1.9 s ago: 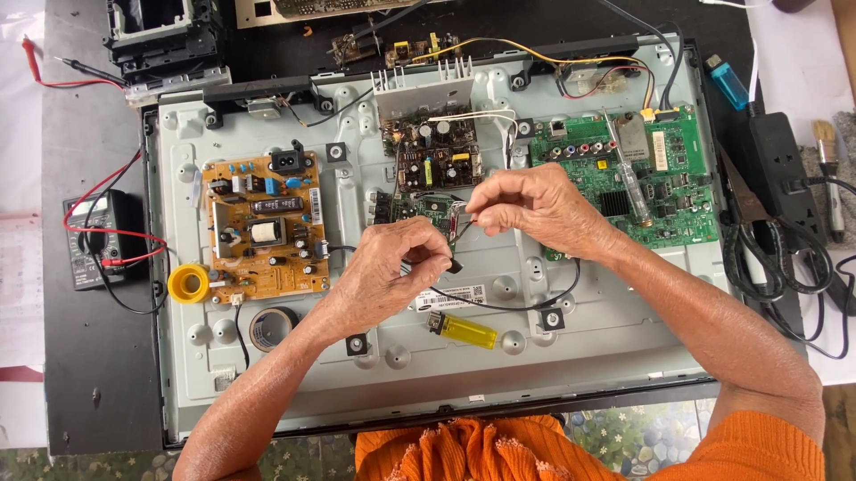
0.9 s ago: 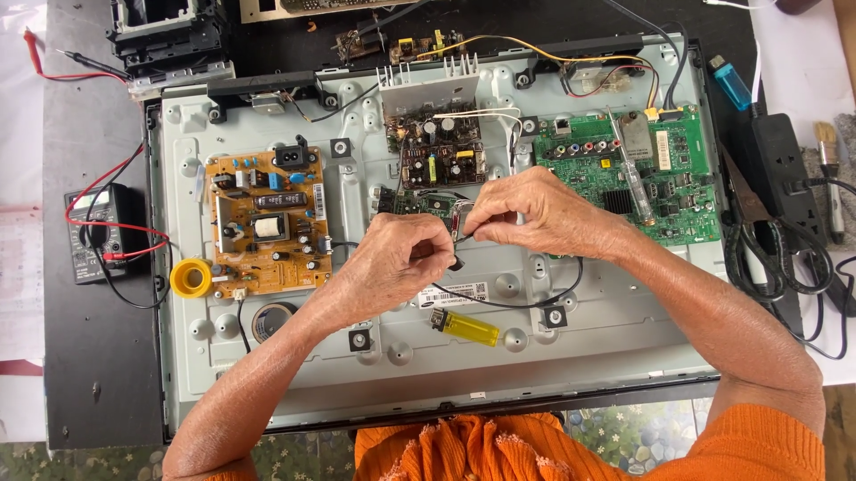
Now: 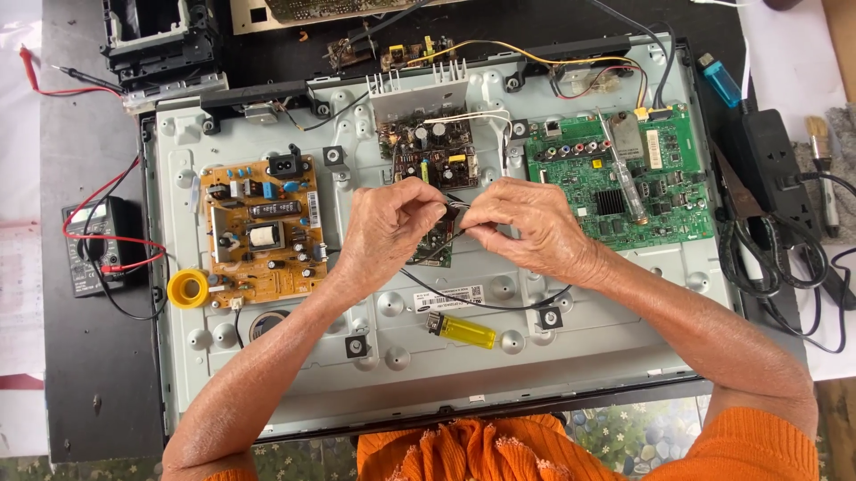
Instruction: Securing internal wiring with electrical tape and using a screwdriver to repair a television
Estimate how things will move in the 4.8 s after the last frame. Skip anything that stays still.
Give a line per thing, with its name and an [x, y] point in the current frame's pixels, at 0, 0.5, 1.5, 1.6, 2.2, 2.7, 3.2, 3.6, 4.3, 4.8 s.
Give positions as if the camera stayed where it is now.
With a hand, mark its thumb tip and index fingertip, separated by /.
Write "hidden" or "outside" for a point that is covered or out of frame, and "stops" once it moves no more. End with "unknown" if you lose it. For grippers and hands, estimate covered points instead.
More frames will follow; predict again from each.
left hand: [437, 207]/[443, 212] [448, 200]/[452, 202] [442, 198]/[444, 197] [444, 200]/[446, 199] [451, 201]/[455, 201] [455, 215]/[460, 204] [449, 218]/[459, 210] [443, 218]/[452, 211] [451, 222]/[456, 209] [433, 210]/[455, 206]
right hand: [467, 223]/[462, 226] [467, 211]/[464, 213] [466, 207]/[465, 209] [468, 205]/[465, 209] [468, 204]/[467, 207] [462, 210]/[465, 212] [458, 213]/[459, 212] [450, 226]/[456, 211] [455, 209]/[462, 211] [450, 214]/[452, 209]

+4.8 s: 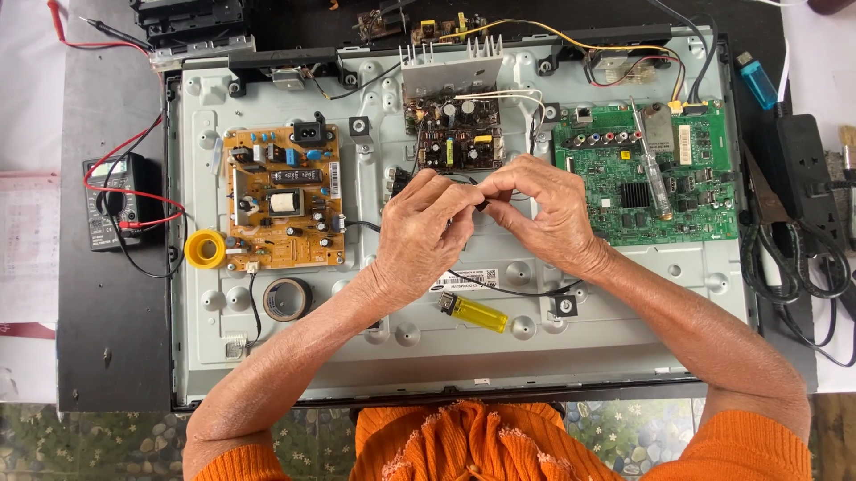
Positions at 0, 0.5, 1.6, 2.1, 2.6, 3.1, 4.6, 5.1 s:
left hand: [461, 194]/[486, 191] [462, 190]/[473, 194] [459, 196]/[461, 203] [463, 211]/[467, 211] [459, 198]/[460, 207] [472, 200]/[457, 207] [476, 210]/[465, 216] [463, 216]/[462, 219]
right hand: [477, 200]/[480, 195] [481, 196]/[482, 195] [469, 193]/[485, 191] [491, 187]/[477, 188] [479, 202]/[487, 182] [487, 222]/[473, 220] [474, 207]/[490, 196] [483, 216]/[477, 216]

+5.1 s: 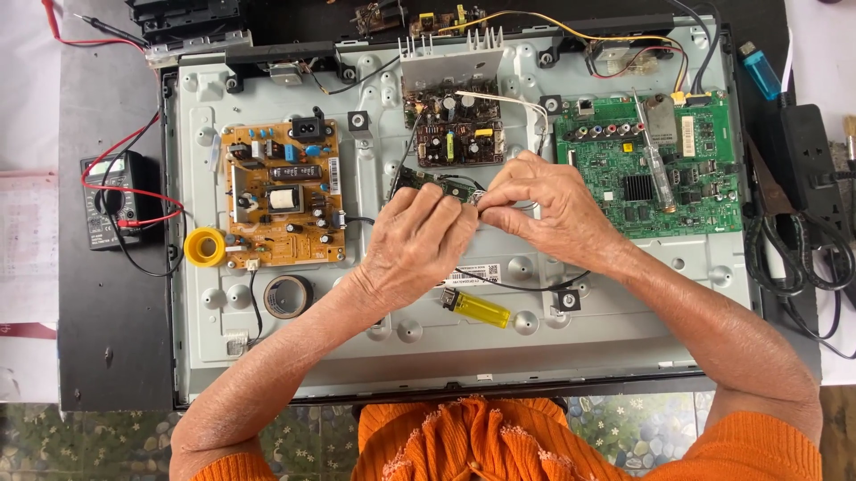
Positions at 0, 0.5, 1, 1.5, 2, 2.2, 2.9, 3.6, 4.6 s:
small green circuit board: [436, 186] [436, 186] [436, 186] [436, 186] [436, 186] [436, 186] [436, 186] [458, 202] [466, 197]
left hand: [463, 213]/[462, 216] [472, 208]/[469, 218] [473, 214]/[465, 219] [465, 214]/[458, 225] [468, 212]/[462, 221] [468, 211]/[459, 220] [377, 211]/[394, 194] [417, 231]/[429, 197] [377, 327]/[372, 290]
right hand: [483, 212]/[477, 212] [487, 201]/[483, 196] [479, 225]/[473, 223] [468, 211]/[484, 214] [479, 211]/[481, 207] [485, 213]/[488, 200] [485, 231]/[490, 183] [498, 234]/[491, 199] [656, 261]/[653, 258]

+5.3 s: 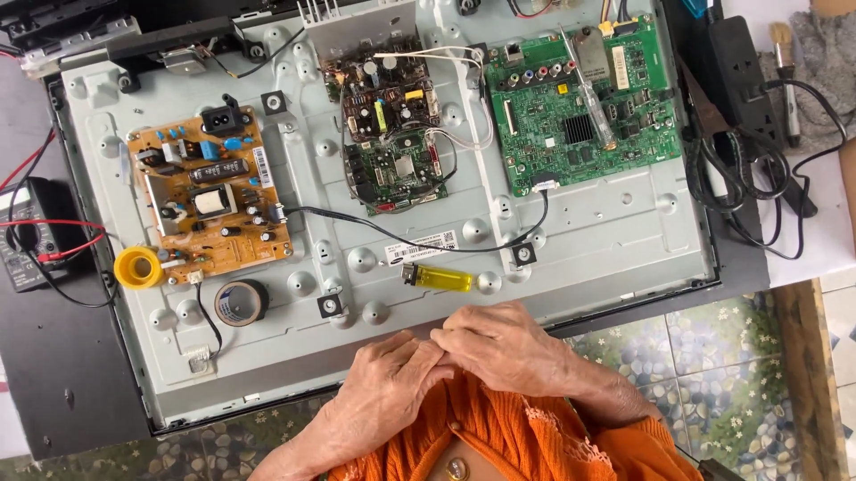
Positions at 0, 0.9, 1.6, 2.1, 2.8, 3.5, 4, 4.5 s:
yellow lighter: [439, 278] [439, 278] [454, 297] [398, 313] [334, 322] [341, 309] [390, 276] [406, 278]
left hand: [453, 366]/[435, 362] [326, 363]/[332, 319] [395, 332]/[379, 300] [391, 329]/[408, 318] [331, 339]/[351, 316] [344, 328]/[357, 316] [388, 310]/[395, 289] [395, 314]/[408, 297]
right hand: [446, 347]/[441, 338] [454, 308]/[464, 278] [457, 310]/[455, 282] [418, 339]/[421, 326] [490, 298]/[491, 264] [465, 354]/[450, 343] outside outside

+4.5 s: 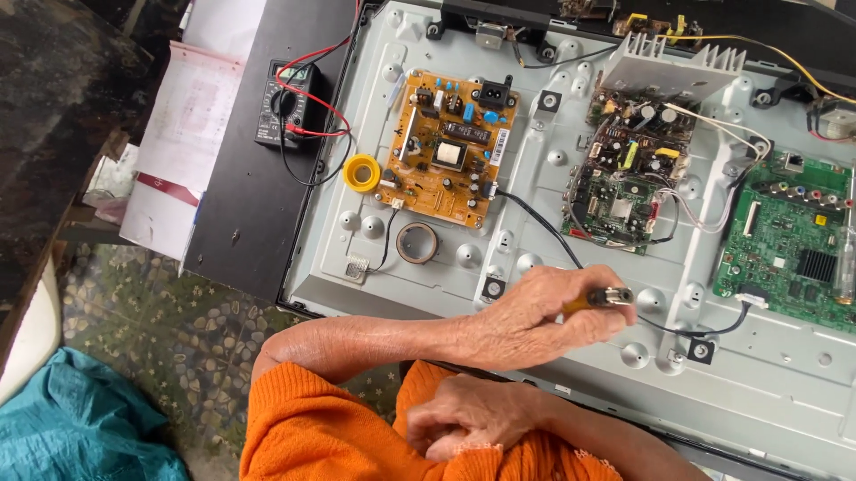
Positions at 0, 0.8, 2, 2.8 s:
yellow lighter: [598, 299] [590, 308] [568, 290] [552, 305]
left hand: [609, 324]/[620, 317] [600, 332]/[619, 322] [588, 315]/[598, 320] [574, 328]/[589, 331]
right hand: [438, 457]/[434, 454] [441, 442]/[443, 446] [445, 406]/[437, 413] outside/[602, 450]

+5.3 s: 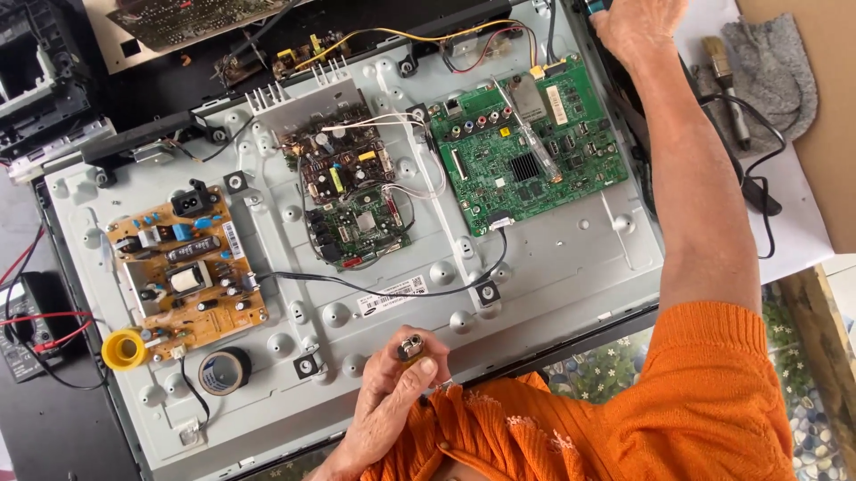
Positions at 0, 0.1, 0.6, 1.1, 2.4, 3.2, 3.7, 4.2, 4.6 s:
yellow lighter: [412, 350] [411, 347] [408, 342] [411, 348] [286, 292] [284, 290] [311, 281] [335, 277] [383, 265]
clear-handled screwdriver: [532, 138] [532, 138] [532, 138] [532, 138] [540, 126] [576, 94] [552, 120] [533, 123] hidden
left hand: [431, 363]/[447, 355] [429, 361]/[445, 352] [427, 360]/[444, 346] [433, 366]/[447, 351] [270, 291]/[287, 261] [285, 302]/[299, 271] [341, 284]/[327, 263] [368, 280]/[349, 248] [368, 266]/[368, 252]

